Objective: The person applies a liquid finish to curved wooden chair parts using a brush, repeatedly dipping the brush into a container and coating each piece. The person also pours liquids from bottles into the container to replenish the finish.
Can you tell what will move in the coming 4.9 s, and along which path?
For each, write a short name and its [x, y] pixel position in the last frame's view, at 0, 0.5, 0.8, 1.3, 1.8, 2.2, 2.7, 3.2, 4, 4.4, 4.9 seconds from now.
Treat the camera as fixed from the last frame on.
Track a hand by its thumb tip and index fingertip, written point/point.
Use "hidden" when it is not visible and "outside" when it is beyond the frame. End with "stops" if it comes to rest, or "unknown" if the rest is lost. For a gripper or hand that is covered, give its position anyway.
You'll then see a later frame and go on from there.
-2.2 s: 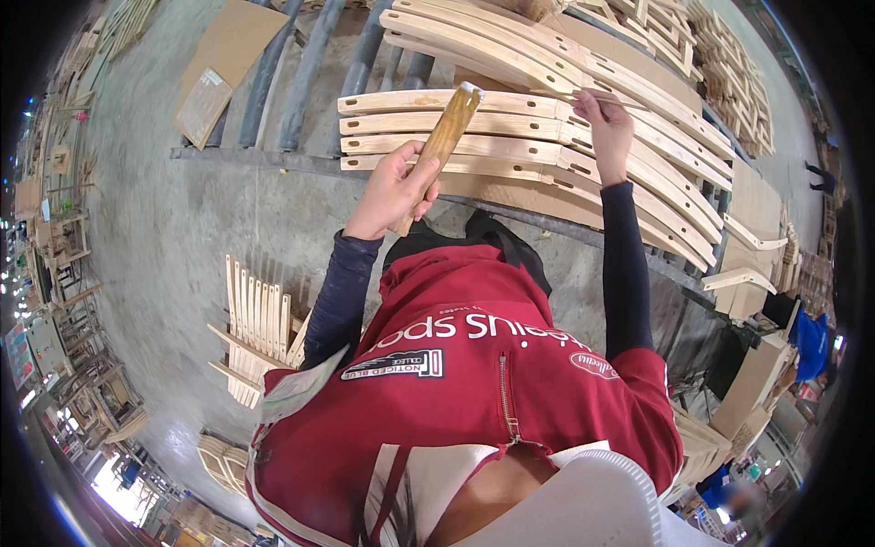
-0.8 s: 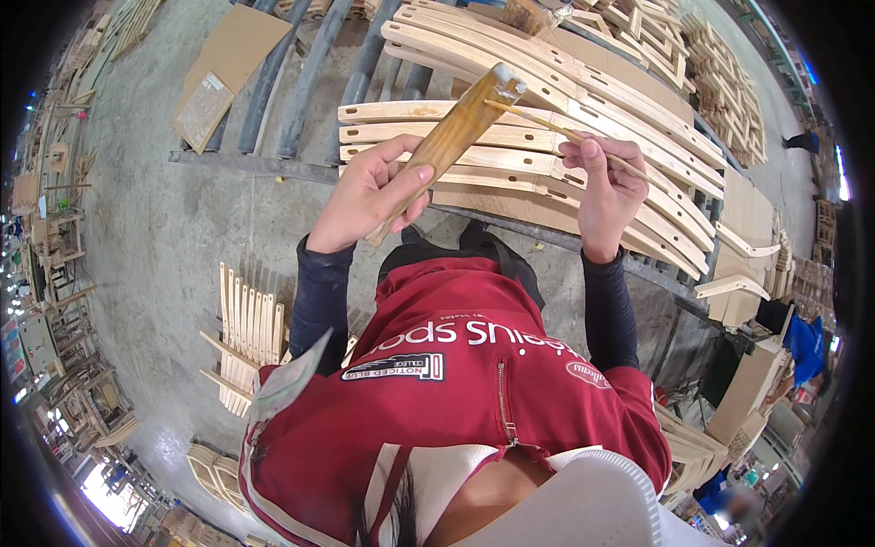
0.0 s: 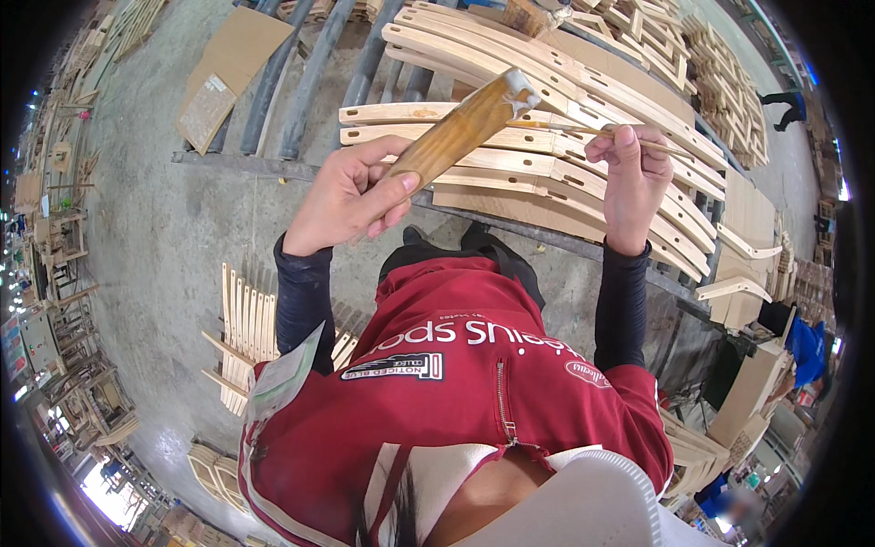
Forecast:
flat wooden spatula: [454, 139] [461, 140] [458, 143] [453, 146] [457, 152] [462, 159] [421, 152] [415, 163] stops
thin wooden applicator stick: [595, 133] [601, 131] [605, 126] [605, 120] [608, 118] [615, 116] [575, 114] [557, 135] stops
left hand: [411, 178]/[425, 153] [413, 187]/[428, 155] [412, 190]/[427, 157] [407, 188]/[420, 162] [410, 194]/[423, 168] [417, 196]/[429, 171] [406, 174]/[413, 162] [403, 184]/[408, 175] stops
right hand: [623, 128]/[613, 131] [636, 129]/[623, 127] [636, 124]/[625, 125] [634, 116]/[621, 119] [634, 114]/[622, 117] [635, 112]/[622, 115] [563, 112]/[568, 114] [548, 134]/[553, 134] [551, 132]/[557, 131] [547, 132]/[555, 134] [546, 127]/[558, 135]

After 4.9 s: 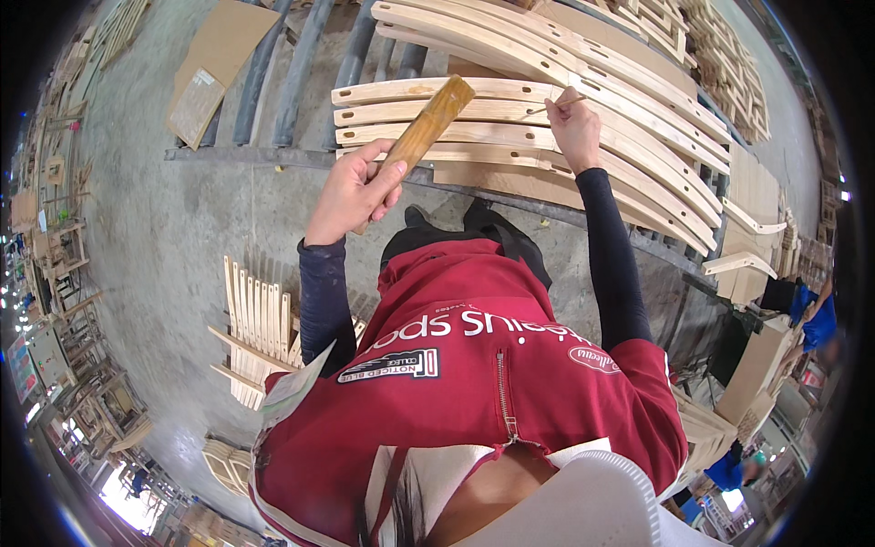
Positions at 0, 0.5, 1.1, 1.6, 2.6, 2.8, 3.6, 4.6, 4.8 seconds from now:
flat wooden spatula: [418, 141] [419, 141] [418, 142] [415, 153] [469, 141] [469, 140] [470, 112] [383, 102] [395, 110]
thin wooden applicator stick: [556, 105] [556, 105] [556, 107] [555, 107] [575, 112] [577, 113] [548, 118] [602, 111] [575, 110]
left hand: [404, 165]/[410, 154] [407, 164]/[414, 154] [405, 165]/[411, 152] [414, 161]/[419, 158] [459, 157]/[467, 150] [458, 158]/[467, 145] [458, 149]/[463, 125] [388, 128]/[392, 115] [395, 135]/[400, 120]
right hand: [547, 99]/[560, 108] [544, 100]/[556, 108] [546, 102]/[557, 108] [543, 102]/[556, 110] [589, 110]/[586, 114] [587, 117]/[586, 112] [553, 126]/[565, 127] [586, 100]/[589, 107] [559, 103]/[568, 110]

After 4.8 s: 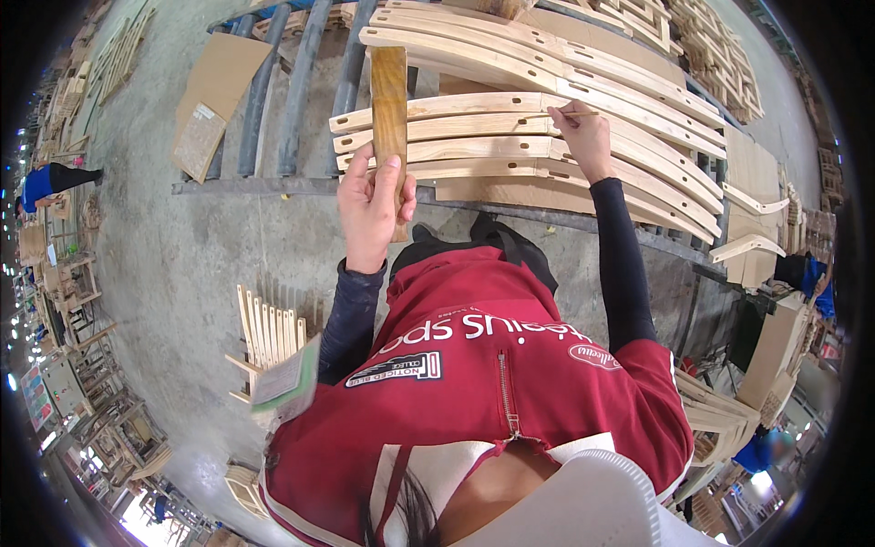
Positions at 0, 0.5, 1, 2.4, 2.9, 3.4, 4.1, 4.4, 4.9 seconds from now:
flat wooden spatula: [391, 134] [388, 131] [411, 127] [434, 139] [435, 139] [445, 140] [454, 149] [455, 153] [444, 156]
thin wooden applicator stick: [566, 115] [543, 102] [550, 109] [531, 83] [531, 83] [534, 85] [542, 96] [543, 100] [538, 112]
left hand: [394, 158]/[397, 143] [395, 164]/[396, 153] [415, 145]/[418, 135] [435, 158]/[442, 144] [438, 153]/[445, 144] [446, 157]/[453, 147] [455, 163]/[463, 152] [455, 170]/[464, 158] [436, 185]/[440, 172]
right hand: [550, 110]/[560, 116] [527, 106]/[541, 110] [549, 102]/[553, 106] [546, 62]/[537, 74] [554, 68]/[544, 77] [557, 76]/[549, 78] [565, 85]/[556, 93] [567, 92]/[558, 100] [560, 115]/[552, 112]

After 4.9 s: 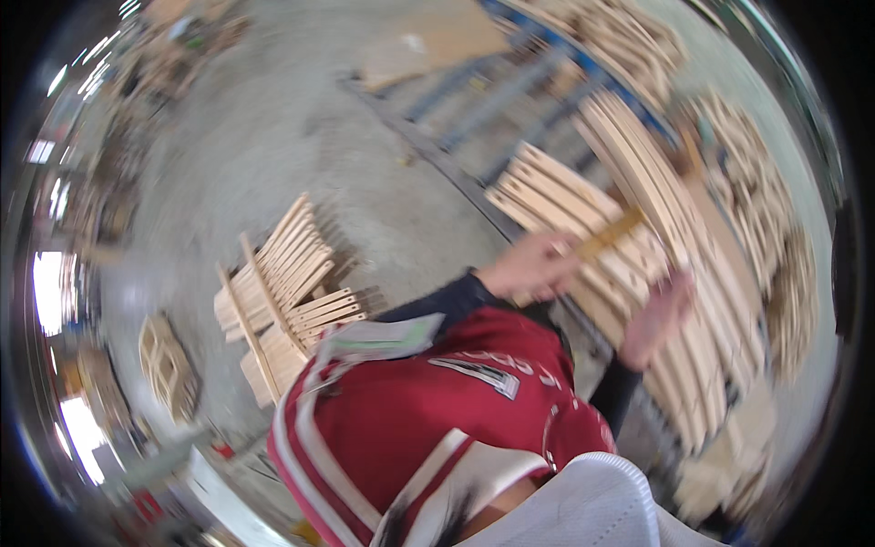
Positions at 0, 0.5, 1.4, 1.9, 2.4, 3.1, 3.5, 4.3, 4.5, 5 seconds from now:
flat wooden spatula: [595, 246] [573, 242] [576, 221] [585, 224] [585, 243] [579, 227] [577, 237] [573, 240] [565, 237] [551, 184]
thin wooden applicator stick: [673, 268] [658, 262] [666, 256] [695, 267] [701, 262] [715, 278] [667, 295] [652, 303] [649, 302] [694, 338]
left hand: [576, 261]/[580, 254] [557, 256]/[566, 250] [556, 239]/[562, 232] [548, 239]/[562, 228] [546, 250]/[562, 238] [541, 241]/[552, 230] [543, 246]/[550, 240] [541, 250]/[547, 244] [534, 247]/[541, 241] [541, 190]/[549, 194]
right hand: [685, 281]/[680, 275] [668, 267]/[661, 269] [667, 268]/[669, 267] [711, 272]/[702, 272] [719, 262]/[710, 261] [714, 271]/[710, 273] [662, 285]/[664, 293] [642, 297]/[646, 295] [641, 303]/[644, 297] [687, 343]/[690, 341]

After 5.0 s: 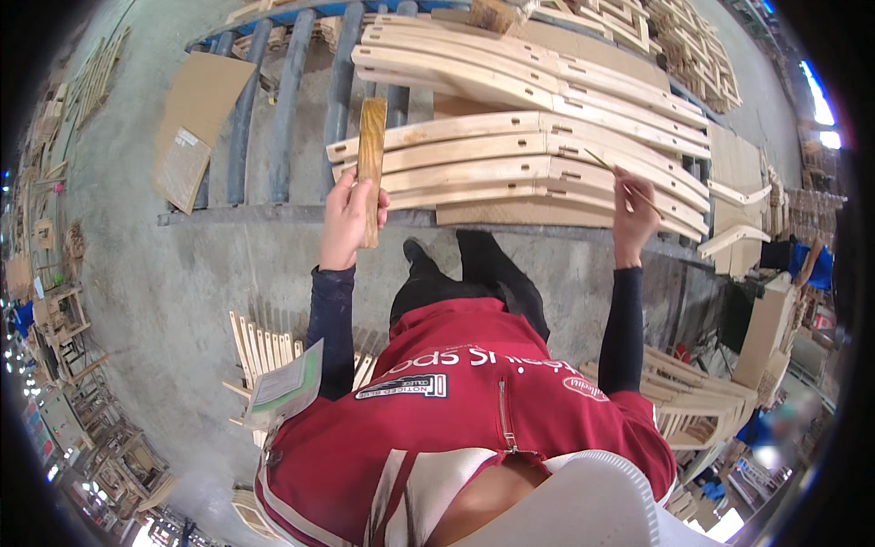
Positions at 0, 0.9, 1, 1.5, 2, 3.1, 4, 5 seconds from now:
flat wooden spatula: [370, 167] [569, 27] [561, 32] [562, 38] [564, 36] [564, 36] hidden hidden
thin wooden applicator stick: [622, 181] [671, 132] [673, 134] [656, 89] [556, 31] [571, 27] hidden hidden
beige cup with green handle: outside outside outside outside outside [447, 20] [559, 296] [590, 267]
left hand: [368, 179]/[380, 172] [561, 35]/[557, 34] [553, 41]/[548, 39] [556, 50]/[545, 42] outside [405, 7]/[425, 5] [547, 275]/[558, 276] [577, 259]/[579, 258]
right hand: [619, 179]/[621, 177] [675, 159]/[670, 155] [678, 162]/[672, 159] [661, 110]/[653, 104] [561, 37]/[555, 35] [573, 211]/[557, 224] [562, 379]/[556, 379] [626, 330]/[624, 331]

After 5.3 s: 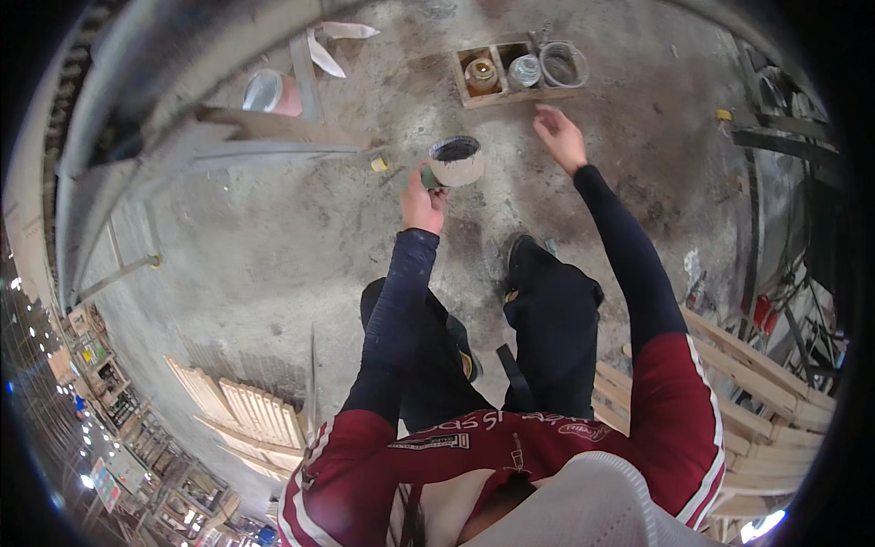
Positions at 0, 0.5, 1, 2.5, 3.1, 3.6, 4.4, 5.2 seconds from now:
beige cup with green handle: [455, 161] [422, 160] [450, 143] [455, 140] [450, 138] [439, 138] [431, 135] [422, 134]
plastic bottle of amber liquid: [480, 75] [489, 68] [534, 80] [469, 139] [488, 118] [493, 125] [477, 123] [463, 131]
left hand: [414, 167]/[424, 160] [374, 167]/[386, 154] [393, 141]/[407, 127] [393, 137]/[407, 119] [391, 136]/[404, 119] [393, 139]/[395, 122] [396, 136]/[399, 121] [384, 139]/[382, 131]
right hand: [535, 124]/[542, 107] [478, 80]/[499, 68] [530, 82]/[558, 56] [524, 96]/[457, 94] [543, 89]/[491, 78] [544, 119]/[516, 87] [531, 122]/[502, 86] [484, 140]/[485, 103]

